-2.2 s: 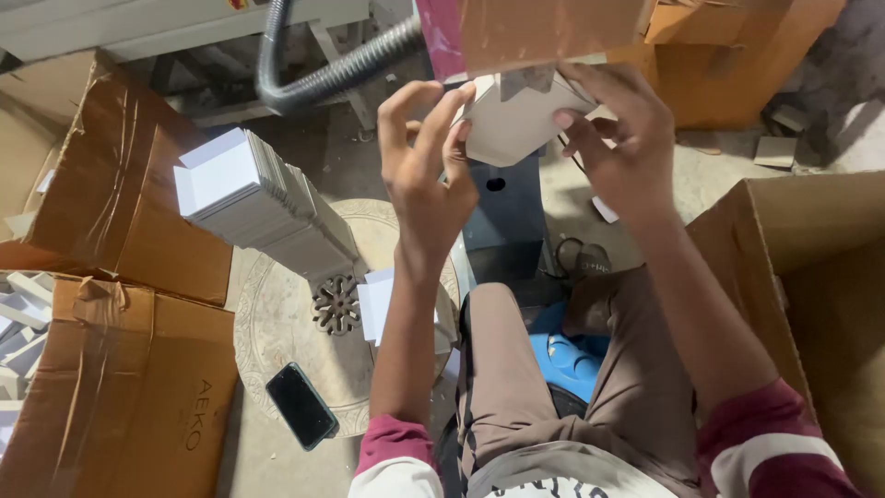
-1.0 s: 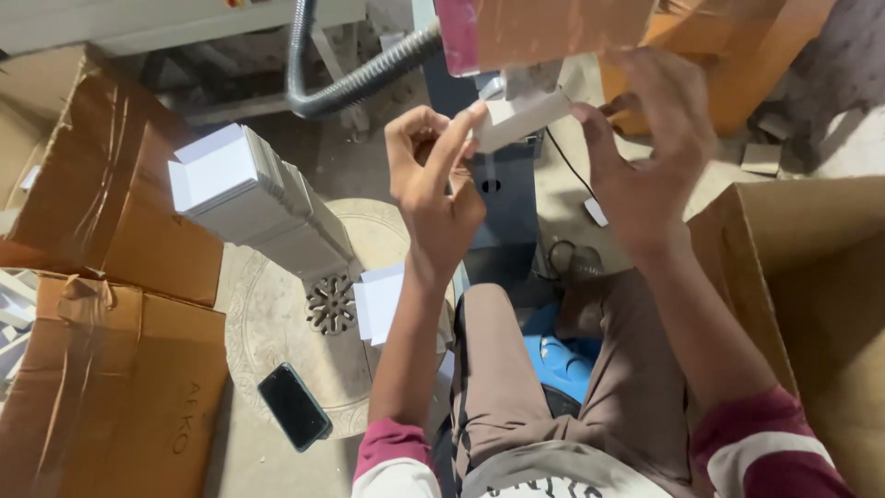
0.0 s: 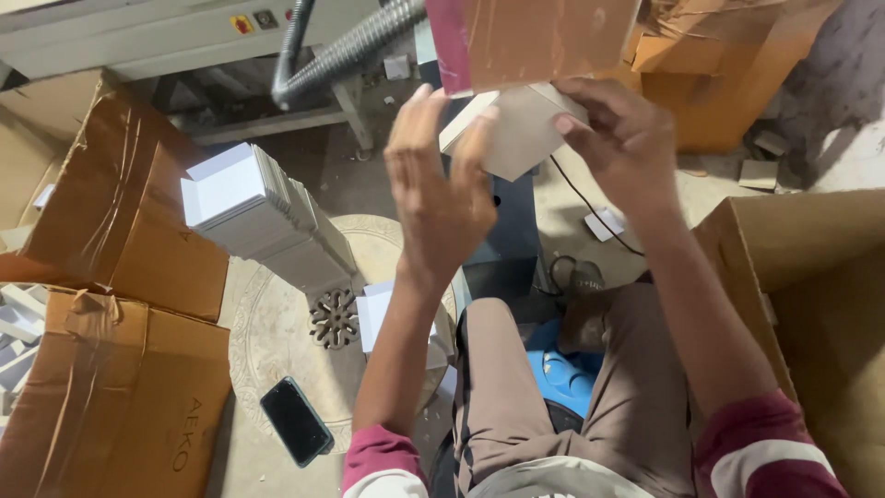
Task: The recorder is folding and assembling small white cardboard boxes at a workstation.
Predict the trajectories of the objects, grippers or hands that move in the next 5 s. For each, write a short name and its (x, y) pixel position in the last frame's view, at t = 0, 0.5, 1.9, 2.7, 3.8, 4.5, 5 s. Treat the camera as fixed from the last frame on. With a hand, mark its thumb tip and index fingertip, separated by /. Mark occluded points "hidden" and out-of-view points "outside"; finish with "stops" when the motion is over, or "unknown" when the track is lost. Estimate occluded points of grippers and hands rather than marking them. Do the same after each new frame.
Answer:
small white cardboard box: (379, 315) (379, 315) (529, 268) (541, 134) (538, 136) (509, 134) (509, 128)
left hand: (464, 151)/(478, 107) (466, 133)/(466, 102) (481, 273)/(476, 261) (514, 153)/(539, 137) (487, 160)/(513, 144) (461, 145)/(468, 108) (459, 137)/(474, 109)
right hand: (563, 123)/(570, 89) (555, 130)/(562, 86) (560, 292)/(571, 234) (564, 139)/(573, 90) (554, 143)/(573, 92) (568, 127)/(572, 107) (556, 122)/(563, 89)

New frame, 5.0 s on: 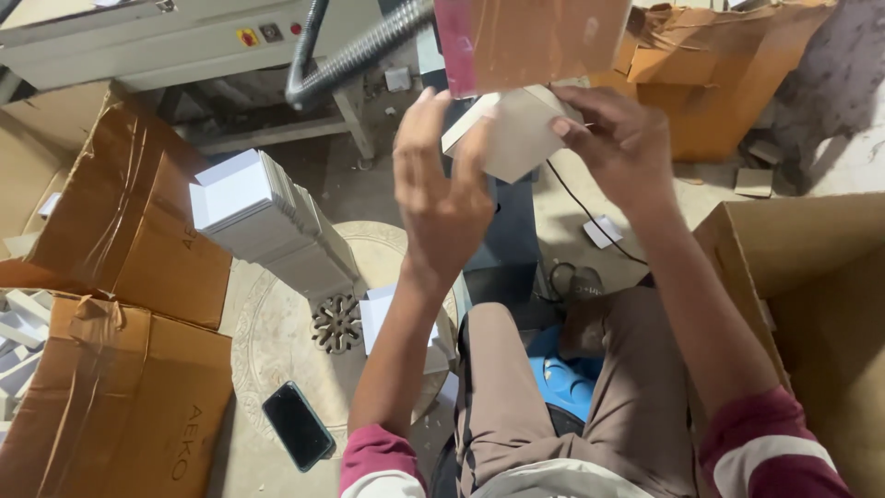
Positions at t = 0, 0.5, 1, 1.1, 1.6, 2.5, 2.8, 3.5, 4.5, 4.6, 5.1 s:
small white cardboard box: (512, 131) (515, 131) (564, 233) (593, 271) (799, 299) (774, 308) stops
small white cardboard box: (380, 318) (380, 318) (380, 318) (380, 318) (401, 310) (520, 141) (516, 134) (517, 127) (533, 119) (513, 135) (527, 142)
left hand: (463, 140)/(478, 112) (467, 140)/(472, 103) (521, 302)/(461, 176) (548, 350)/(499, 216) (427, 315)/(423, 315) (465, 141)/(471, 108) (466, 147)/(476, 112) (471, 133)/(470, 101) (477, 143)/(494, 127) (460, 139)/(466, 111) (492, 163)/(442, 109)
right hand: (557, 126)/(564, 94) (549, 133)/(554, 93) (576, 285)/(587, 247) (599, 351)/(606, 261) (743, 315)/(822, 280) (556, 144)/(575, 98) (553, 129)/(563, 92) (562, 116)/(559, 86) (565, 133)/(580, 84) (555, 132)/(559, 99) (565, 159)/(574, 119)

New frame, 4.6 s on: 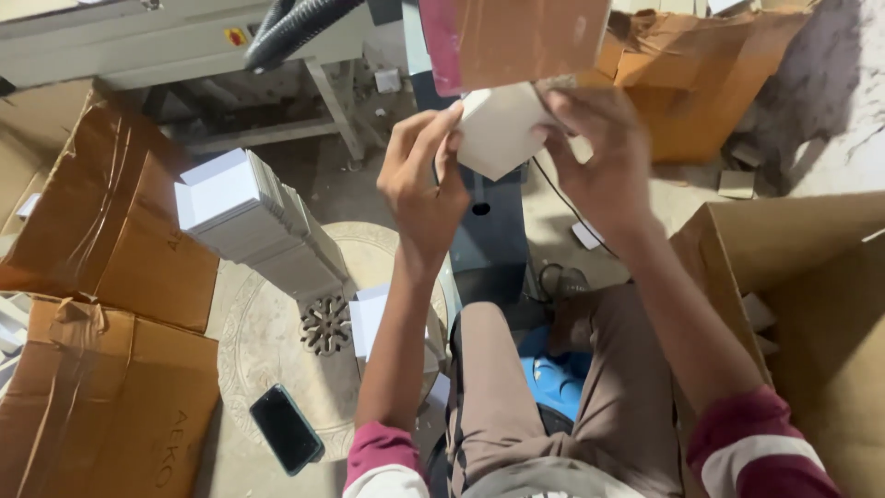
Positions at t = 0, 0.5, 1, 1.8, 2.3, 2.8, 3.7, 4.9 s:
small white cardboard box: (371, 320) (371, 320) (391, 304) (503, 263) (514, 129) (521, 131) (512, 123) (491, 174)
left hand: (449, 133)/(454, 105) (481, 158)/(430, 103) (423, 312)/(419, 315) (463, 274)/(458, 267) (462, 134)/(468, 100) (462, 134)/(468, 104) (453, 131)/(459, 103) (448, 248)/(425, 223)
right hand: (544, 127)/(548, 94) (554, 154)/(563, 115) (749, 296)/(771, 275) (533, 280)/(531, 232) (561, 125)/(559, 96) (567, 126)/(565, 90) (560, 120)/(551, 86) (666, 220)/(670, 201)

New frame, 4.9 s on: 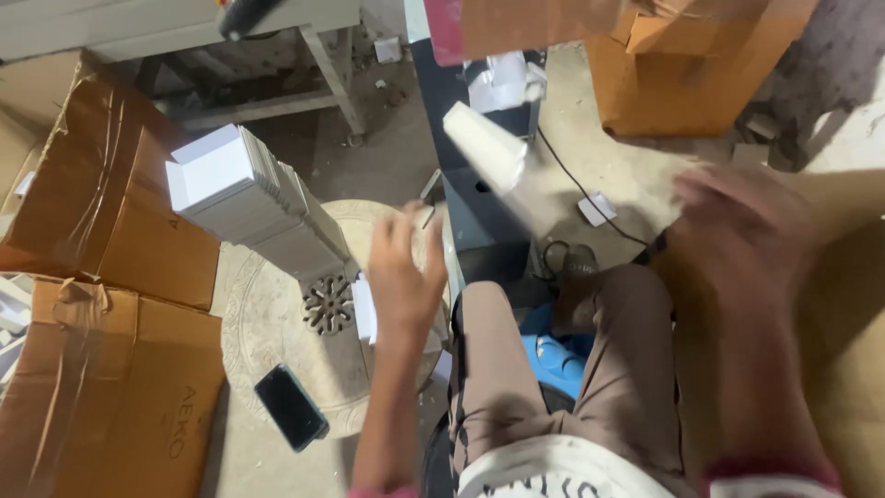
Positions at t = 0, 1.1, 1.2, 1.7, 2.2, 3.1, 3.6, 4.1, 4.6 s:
small white cardboard box: (364, 307) (400, 279) (404, 279) (553, 154) (530, 70) (518, 55) (497, 57) (518, 51) (551, 116)
left hand: (444, 226)/(420, 201) (431, 301)/(422, 307) (434, 297)/(424, 306) (468, 199)/(461, 173) (454, 123)/(463, 88) (471, 157)/(486, 132) (463, 117)/(464, 87) (460, 116)/(470, 85) (499, 132)/(523, 109)

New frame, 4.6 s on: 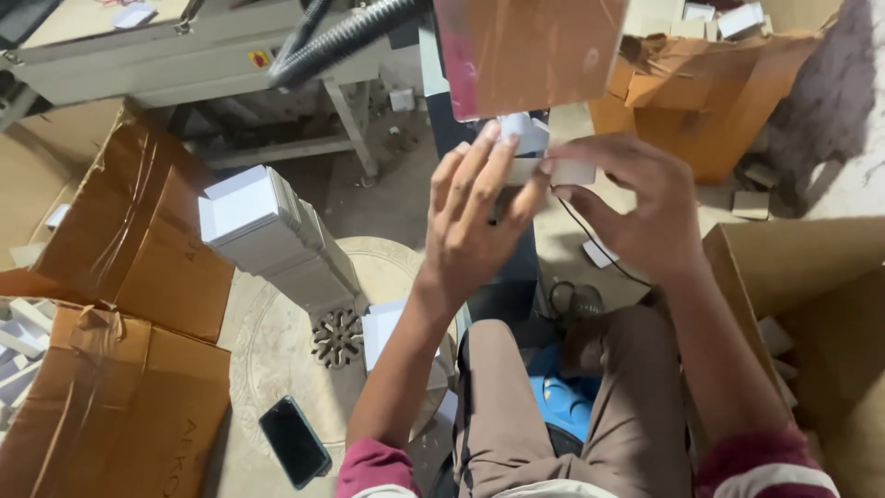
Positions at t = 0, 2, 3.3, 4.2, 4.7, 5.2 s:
small white cardboard box: (383, 336) (423, 310) (517, 156) (515, 156) (530, 143) (514, 159)
left hand: (507, 170)/(530, 150) (440, 330)/(438, 330) (466, 161)/(470, 132) (468, 168)/(469, 135) (490, 180)/(511, 154) (472, 167)/(471, 133)

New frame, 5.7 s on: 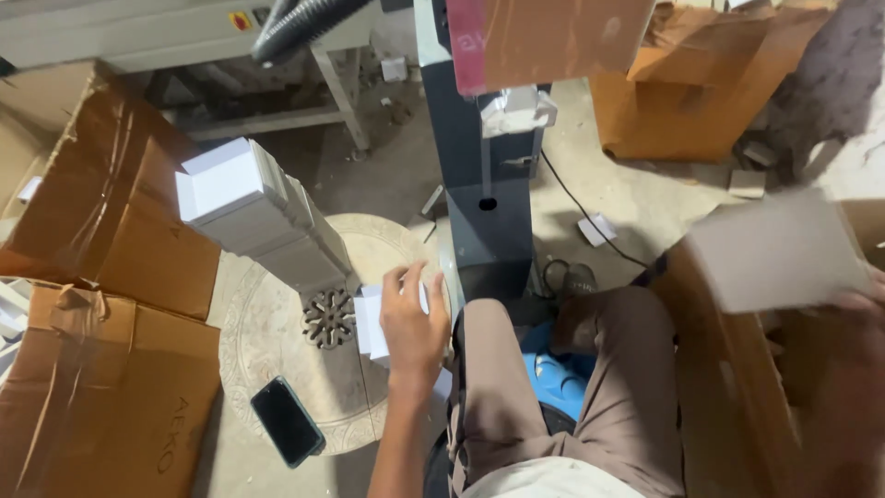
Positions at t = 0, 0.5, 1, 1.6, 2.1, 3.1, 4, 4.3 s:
small white cardboard box: (373, 318) (392, 308) (463, 296) (516, 150) (577, 133) (527, 125) (509, 135) (508, 138)
left hand: (440, 279)/(425, 263) (425, 319)/(415, 323) (446, 316)/(444, 314) (461, 145)/(464, 118) (491, 160)/(505, 141) (489, 148)/(500, 130) (466, 142)/(472, 113) (468, 133)/(468, 100)
right hand: (817, 280)/(826, 263) (746, 289)/(748, 282) (555, 297)/(556, 256) (554, 143)/(569, 115) (579, 159)/(599, 120) (555, 160)/(564, 117) (550, 138)/(565, 92) (545, 137)/(549, 97)

